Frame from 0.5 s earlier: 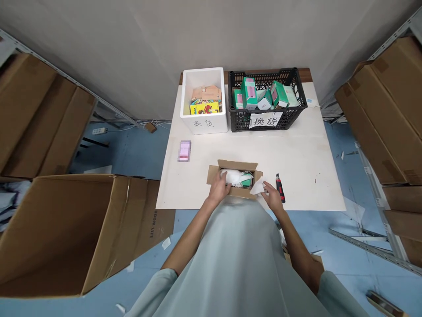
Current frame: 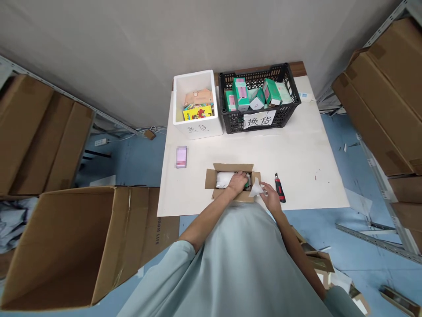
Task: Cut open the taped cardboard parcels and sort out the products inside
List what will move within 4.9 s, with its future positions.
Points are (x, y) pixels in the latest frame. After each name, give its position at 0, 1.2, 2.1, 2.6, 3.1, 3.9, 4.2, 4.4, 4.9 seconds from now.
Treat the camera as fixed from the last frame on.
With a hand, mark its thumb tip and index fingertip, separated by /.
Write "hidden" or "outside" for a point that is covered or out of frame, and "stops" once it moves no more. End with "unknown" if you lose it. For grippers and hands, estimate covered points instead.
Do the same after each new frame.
green and pink product box: (247, 182) (245, 183) (224, 173) (215, 172) (228, 177) (228, 170) (233, 163) (233, 163) (231, 166)
piece of white packing paper: (256, 188) (254, 188) (241, 183) (238, 184) (232, 162) hidden hidden hidden hidden
left hand: (244, 184)/(247, 183) (240, 185)/(245, 177) (222, 175)/(213, 163) (207, 167)/(201, 165) (226, 168)/(217, 164) (222, 162)/(213, 153) (221, 151)/(213, 143) (216, 149)/(212, 141) (223, 158)/(222, 149)
right hand: (261, 192)/(259, 191) (260, 193)/(258, 192) (247, 185)/(241, 182) (240, 180)/(234, 174) (231, 186)/(234, 168) (230, 189)/(231, 167) (237, 178)/(237, 165) (243, 174)/(244, 171) (244, 175)/(238, 174)

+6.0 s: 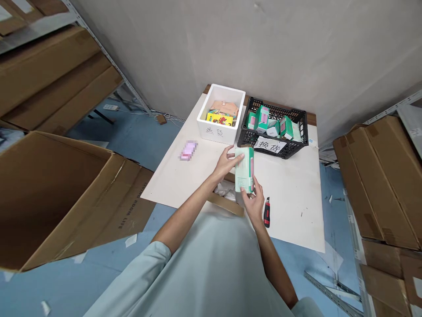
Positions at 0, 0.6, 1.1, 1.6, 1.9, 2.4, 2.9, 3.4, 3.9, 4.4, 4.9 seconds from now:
open small cardboard box: (228, 195) (228, 195) (228, 195) (228, 195) (228, 195) (228, 195) (228, 195) (239, 202) (268, 311) outside hidden
green and pink product box: (245, 170) (254, 167) (278, 127) (273, 119) stops
piece of white packing paper: hidden hidden hidden (245, 171) (250, 172) (241, 179) (241, 194) hidden hidden hidden hidden
left hand: (245, 154)/(234, 146) (248, 158)/(247, 148) (267, 143)/(271, 138) (232, 150)/(234, 147) (218, 158)/(220, 156) (211, 174)/(211, 172) (212, 178)/(213, 180) (224, 182)/(228, 185) unknown
right hand: (242, 188)/(252, 176) (261, 179)/(260, 176) (283, 132)/(283, 130) (246, 174)/(247, 169) (248, 174)/(247, 173) (242, 178)/(242, 181) (258, 192)/(257, 191) (262, 219)/(259, 210) outside unknown

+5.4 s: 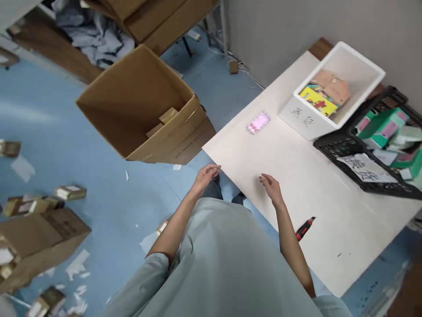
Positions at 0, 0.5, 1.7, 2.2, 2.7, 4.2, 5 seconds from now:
taped brown parcel with plain side: (169, 115) (169, 115) (169, 115) (144, 130) (138, 125) (249, 176) (260, 183)
left hand: (219, 167)/(220, 168) (160, 142)/(166, 147) (151, 137)/(155, 138) unknown
right hand: (261, 176)/(259, 175) (189, 142)/(196, 145) (167, 126)/(168, 128) (160, 134)/(163, 135) (154, 125)/(157, 126) (256, 154)/(254, 154) (144, 108)/(156, 112)

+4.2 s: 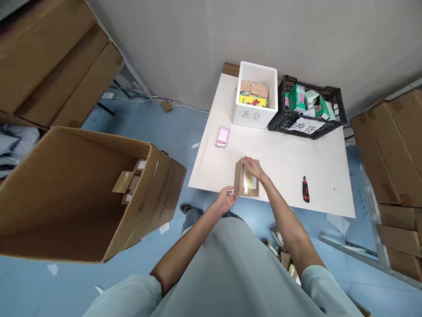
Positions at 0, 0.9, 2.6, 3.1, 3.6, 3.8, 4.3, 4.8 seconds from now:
taped brown parcel with plain side: (247, 179) (255, 179) stops
taped brown parcel with square label: (146, 163) (146, 163) (146, 163) (139, 167) (98, 181) (77, 176) (180, 165) (240, 175)
left hand: (233, 188)/(231, 187) (97, 221)/(102, 214) (147, 172)/(146, 172) unknown
right hand: (241, 158)/(240, 159) (105, 181)/(120, 178) (154, 164)/(159, 161) (146, 170)/(150, 168) (102, 175)/(109, 175) (89, 172)/(104, 166) (185, 183)/(200, 177) (243, 197)/(250, 194)

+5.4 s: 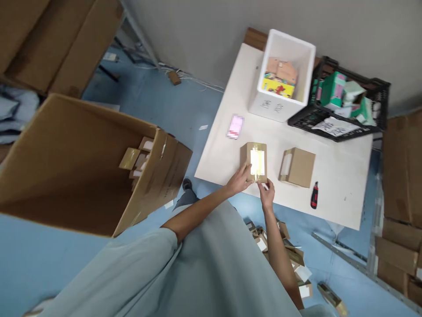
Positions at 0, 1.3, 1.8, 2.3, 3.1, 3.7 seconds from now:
taped brown parcel with square label: (255, 162) (247, 167) stops
slim taped parcel with white labels: (174, 156) (174, 156) (174, 157) (132, 172) (153, 156) (273, 171)
left hand: (255, 180)/(255, 165) (154, 173)/(156, 173) (173, 164)/(175, 164) (129, 180)/(128, 180) (140, 145)/(145, 134) (272, 158)/(282, 150)
right hand: (261, 180)/(266, 177) (153, 150)/(156, 151) (173, 148)/(177, 150) (138, 161)/(140, 164) (176, 166)/(178, 169) (282, 187)/(272, 182)

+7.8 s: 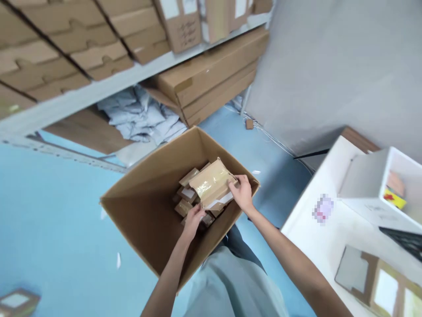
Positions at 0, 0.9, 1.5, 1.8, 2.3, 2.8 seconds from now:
larger parcel with shiny yellow tape: (212, 183) (407, 306) outside outside (408, 285) (398, 278)
left hand: (208, 210)/(210, 207) outside/(377, 282) (421, 275)/(412, 261) outside (383, 297)/(399, 307) (402, 296)/(396, 284)
right hand: (231, 181)/(232, 179) outside outside outside outside outside

